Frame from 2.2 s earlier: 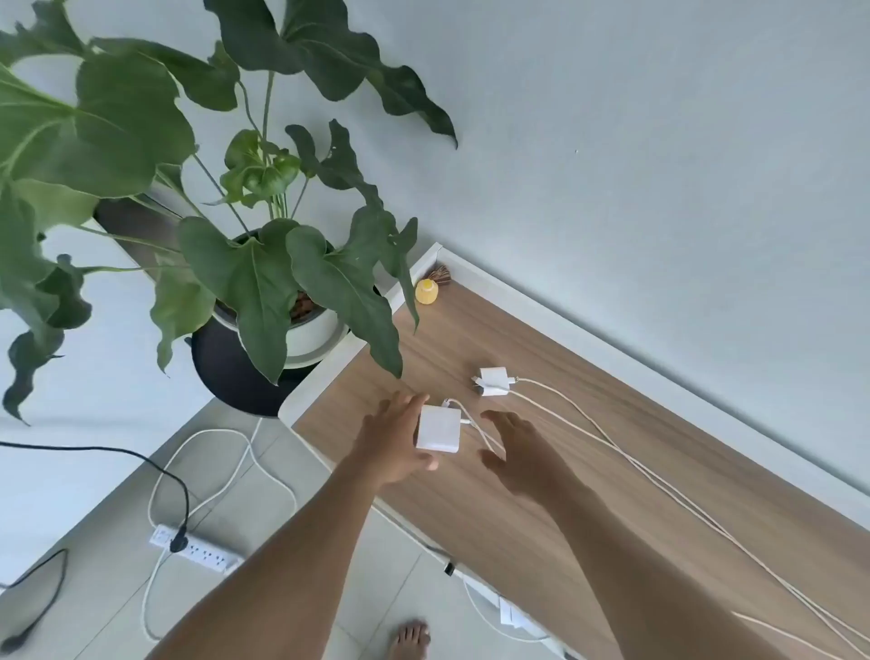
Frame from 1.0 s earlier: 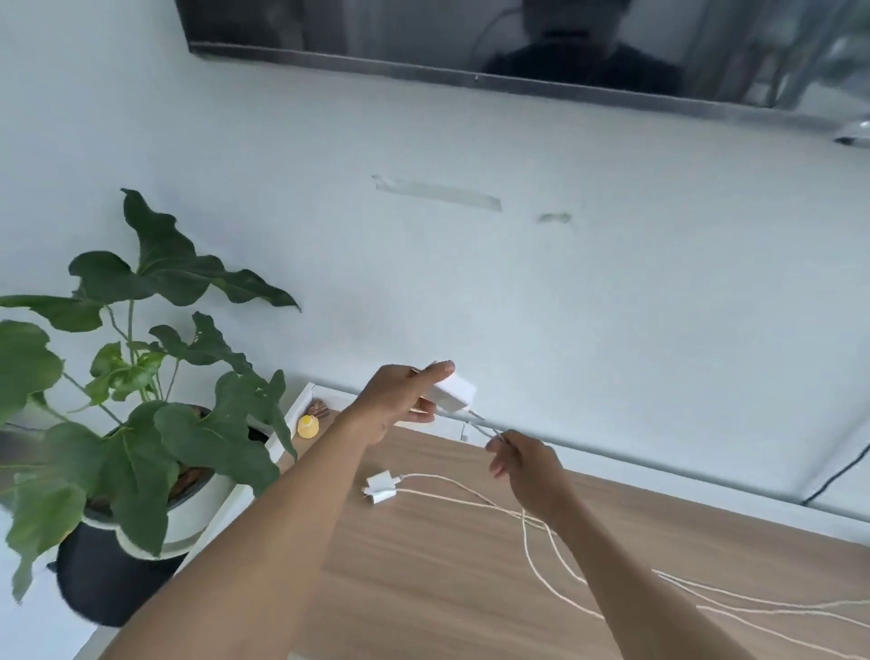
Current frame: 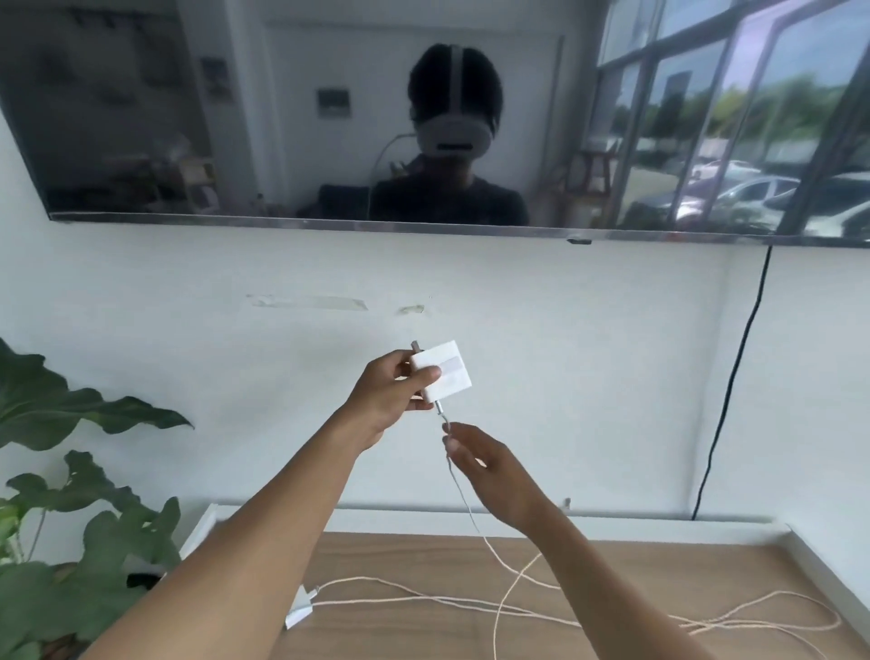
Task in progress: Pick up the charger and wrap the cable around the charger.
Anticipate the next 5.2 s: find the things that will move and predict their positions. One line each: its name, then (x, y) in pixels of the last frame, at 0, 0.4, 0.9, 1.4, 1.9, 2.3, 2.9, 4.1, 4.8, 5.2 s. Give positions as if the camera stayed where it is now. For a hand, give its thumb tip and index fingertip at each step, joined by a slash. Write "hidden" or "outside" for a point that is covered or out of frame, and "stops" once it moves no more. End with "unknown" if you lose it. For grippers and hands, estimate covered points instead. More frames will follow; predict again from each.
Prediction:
large white square charger with cable: (442, 370) (448, 408) (421, 463) (397, 434) (380, 400) (411, 404) (398, 466) (370, 345) (368, 360) (375, 363)
left hand: (434, 374)/(431, 368) (436, 392)/(451, 387) (418, 448)/(422, 434) (392, 418)/(393, 423) (368, 390)/(375, 399) (395, 387)/(410, 399) (394, 444)/(402, 446) (358, 328)/(375, 343) (370, 353)/(369, 353) (359, 354)/(376, 359)
right hand: (447, 444)/(439, 436) (478, 444)/(465, 460) (436, 413)/(432, 435) (415, 439)/(388, 424) (405, 445)/(382, 421) (419, 440)/(409, 453) (410, 430)/(442, 440) (381, 354)/(357, 341) (377, 392)/(356, 378) (378, 405)/(382, 427)

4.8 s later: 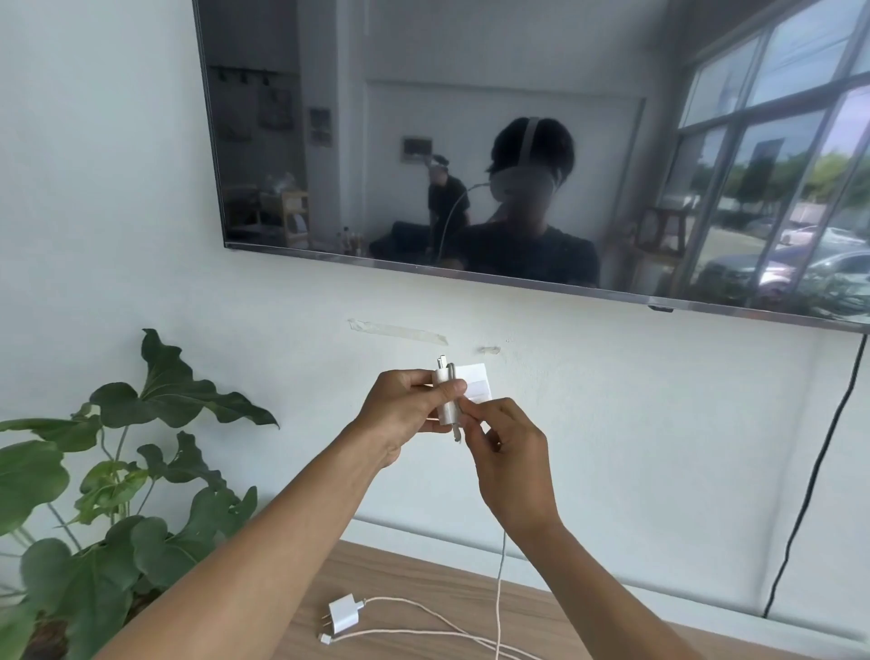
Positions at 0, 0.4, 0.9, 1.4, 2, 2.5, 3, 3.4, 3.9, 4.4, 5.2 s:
large white square charger with cable: (462, 391) (469, 394) (471, 463) (465, 481) (455, 420) (455, 409) (460, 399) (463, 439) (451, 463) (459, 384) (454, 379)
left hand: (463, 384)/(460, 384) (457, 384)/(467, 390) (465, 448)/(471, 452) (468, 474)/(466, 471) (455, 402)/(456, 420) (457, 393)/(455, 408) (450, 383)/(455, 403) (460, 417)/(467, 427) (466, 455)/(444, 460) (460, 366)/(456, 374) (454, 360)/(454, 382)
right hand: (468, 419)/(452, 404) (468, 430)/(469, 450) (500, 465)/(506, 472) (481, 451)/(489, 463) (471, 408)/(453, 410) (469, 426)/(447, 404) (472, 439)/(473, 452) (483, 462)/(469, 473) (482, 442)/(478, 456) (481, 352)/(463, 367) (471, 397)/(449, 365)

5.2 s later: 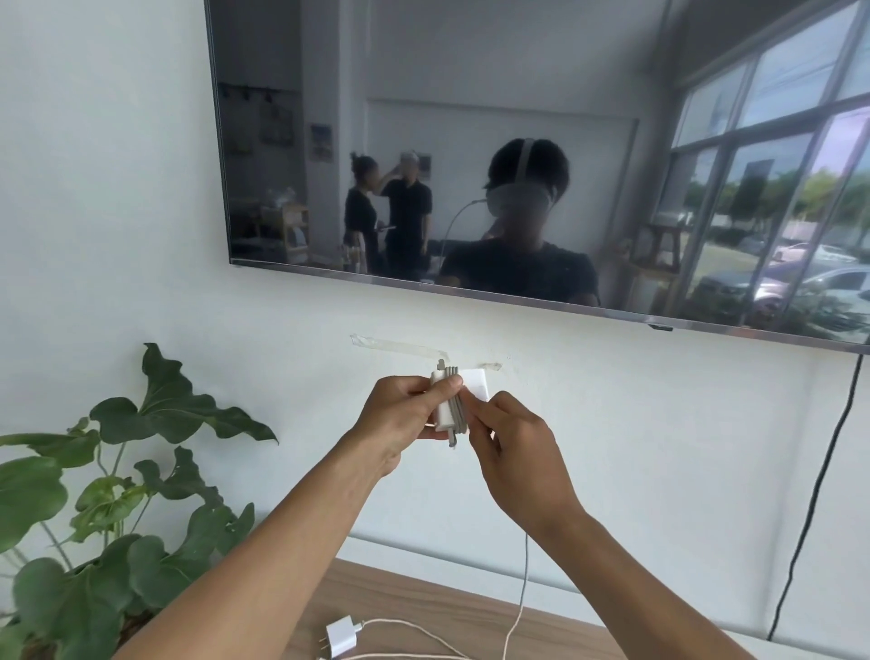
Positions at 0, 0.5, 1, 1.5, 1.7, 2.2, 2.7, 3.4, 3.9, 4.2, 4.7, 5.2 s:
large white square charger with cable: (458, 397) (461, 401) (466, 462) (459, 487) (461, 477) (460, 439) (452, 428) (460, 425) (459, 502) (449, 500) (453, 487) (460, 449)
left hand: (459, 378)/(458, 400) (452, 381)/(458, 403) (469, 439)/(475, 452) (476, 476)/(454, 483) (473, 465)/(442, 472) (466, 419)/(463, 429) (459, 409)/(454, 422) (456, 410)/(463, 420) (475, 492)/(468, 494) (467, 497)/(457, 494) (467, 481)/(436, 481) (465, 429)/(460, 450)
right hand: (476, 415)/(454, 383) (477, 439)/(477, 454) (492, 472)/(506, 493) (490, 467)/(490, 480) (488, 442)/(486, 462) (486, 424)/(468, 412) (468, 449)/(447, 420) (475, 460)/(473, 476) (484, 505)/(492, 523) (478, 480)/(495, 502) (485, 464)/(473, 479) (481, 450)/(461, 439)

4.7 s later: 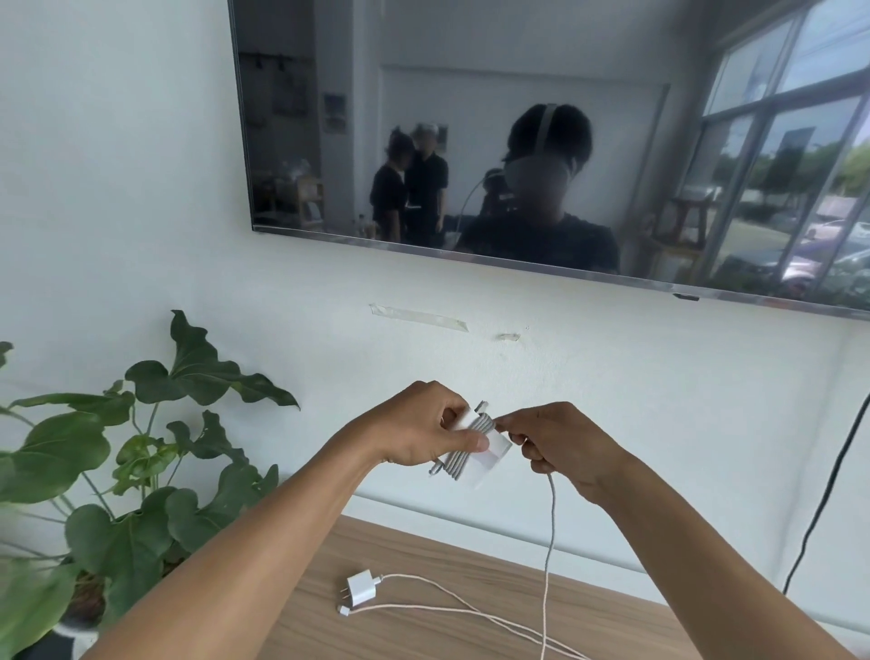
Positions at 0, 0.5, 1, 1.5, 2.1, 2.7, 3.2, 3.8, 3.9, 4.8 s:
large white square charger with cable: (473, 448) (480, 412) (474, 412) (461, 388) (467, 435) (475, 442) (474, 420) (474, 407) (471, 410) (485, 459)
left hand: (487, 442)/(456, 442) (485, 393)/(480, 414) (480, 399)/(467, 412) (454, 371)/(453, 389) (477, 413)/(472, 426) (485, 429)/(463, 436) (479, 399)/(463, 415) (477, 386)/(478, 407) (483, 393)/(477, 408) (502, 453)/(495, 451)
right hand: (504, 427)/(492, 441) (501, 413)/(481, 402) (491, 436)/(472, 404) (489, 432)/(476, 428) (492, 448)/(500, 473) (504, 413)/(499, 434) (504, 406)/(487, 386) (498, 437)/(481, 413) (496, 441)/(479, 418) (516, 481)/(514, 493)

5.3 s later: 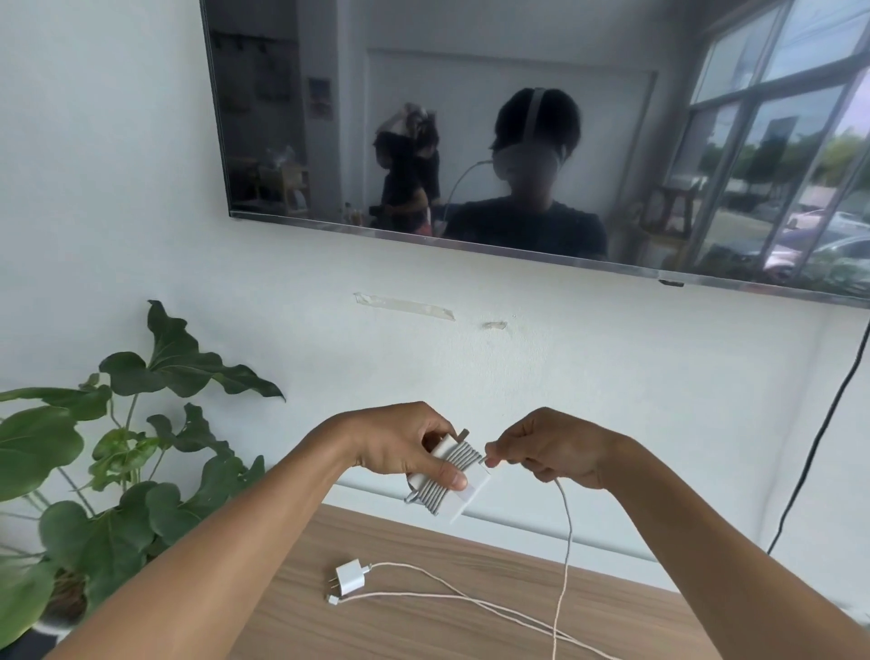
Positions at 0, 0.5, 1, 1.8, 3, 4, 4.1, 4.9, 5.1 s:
large white square charger with cable: (451, 479) (455, 430) (462, 407) (468, 404) (460, 404) (457, 406) (461, 406) (453, 483) (448, 477)
left hand: (470, 484)/(455, 473) (475, 423)/(453, 425) (471, 383)/(471, 408) (470, 390)/(474, 399) (468, 393)/(453, 406) (464, 388)/(463, 403) (470, 392)/(471, 403) (484, 478)/(460, 476) (478, 473)/(447, 468)
right hand: (488, 454)/(491, 471) (487, 405)/(479, 420) (487, 418)/(467, 393) (493, 435)/(484, 442) (490, 403)/(472, 394) (486, 443)/(484, 457) (487, 447)/(488, 466) (496, 467)/(488, 477) (492, 460)/(479, 466)

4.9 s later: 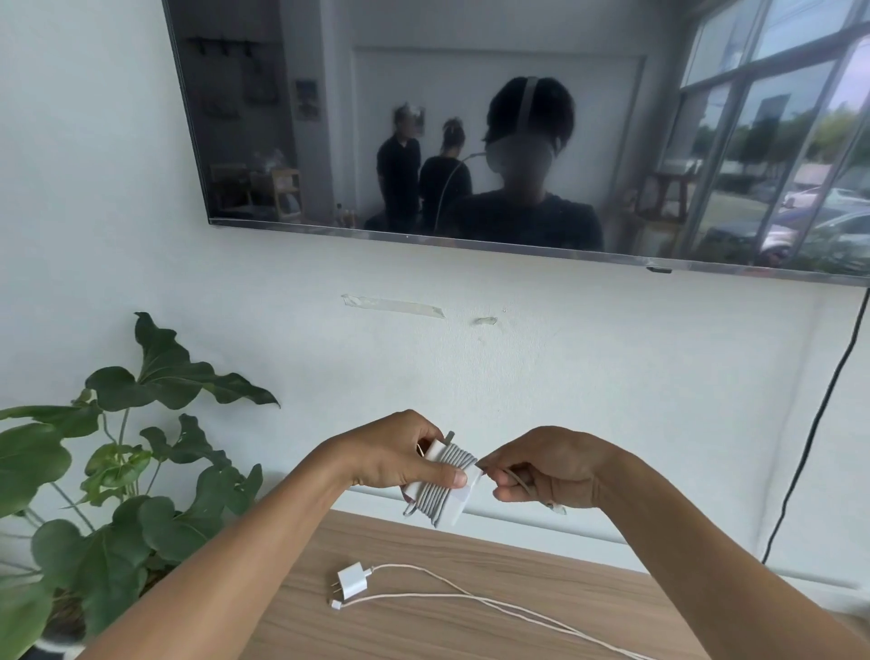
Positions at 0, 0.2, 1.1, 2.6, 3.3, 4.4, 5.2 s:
large white square charger with cable: (443, 484) (438, 478) (440, 457) (440, 489) (442, 473) (448, 457) (436, 458)
left hand: (472, 478)/(450, 476) (468, 473)/(437, 469) (452, 437)/(434, 453) (461, 490)/(440, 454) (447, 463)/(442, 446) (451, 448)/(439, 432) (445, 446)/(426, 433)
right hand: (486, 466)/(478, 476) (481, 459)/(469, 465) (465, 457)/(449, 442) (441, 422)/(454, 453) (454, 450)/(438, 443) (478, 446)/(465, 444) (464, 452)/(454, 445)

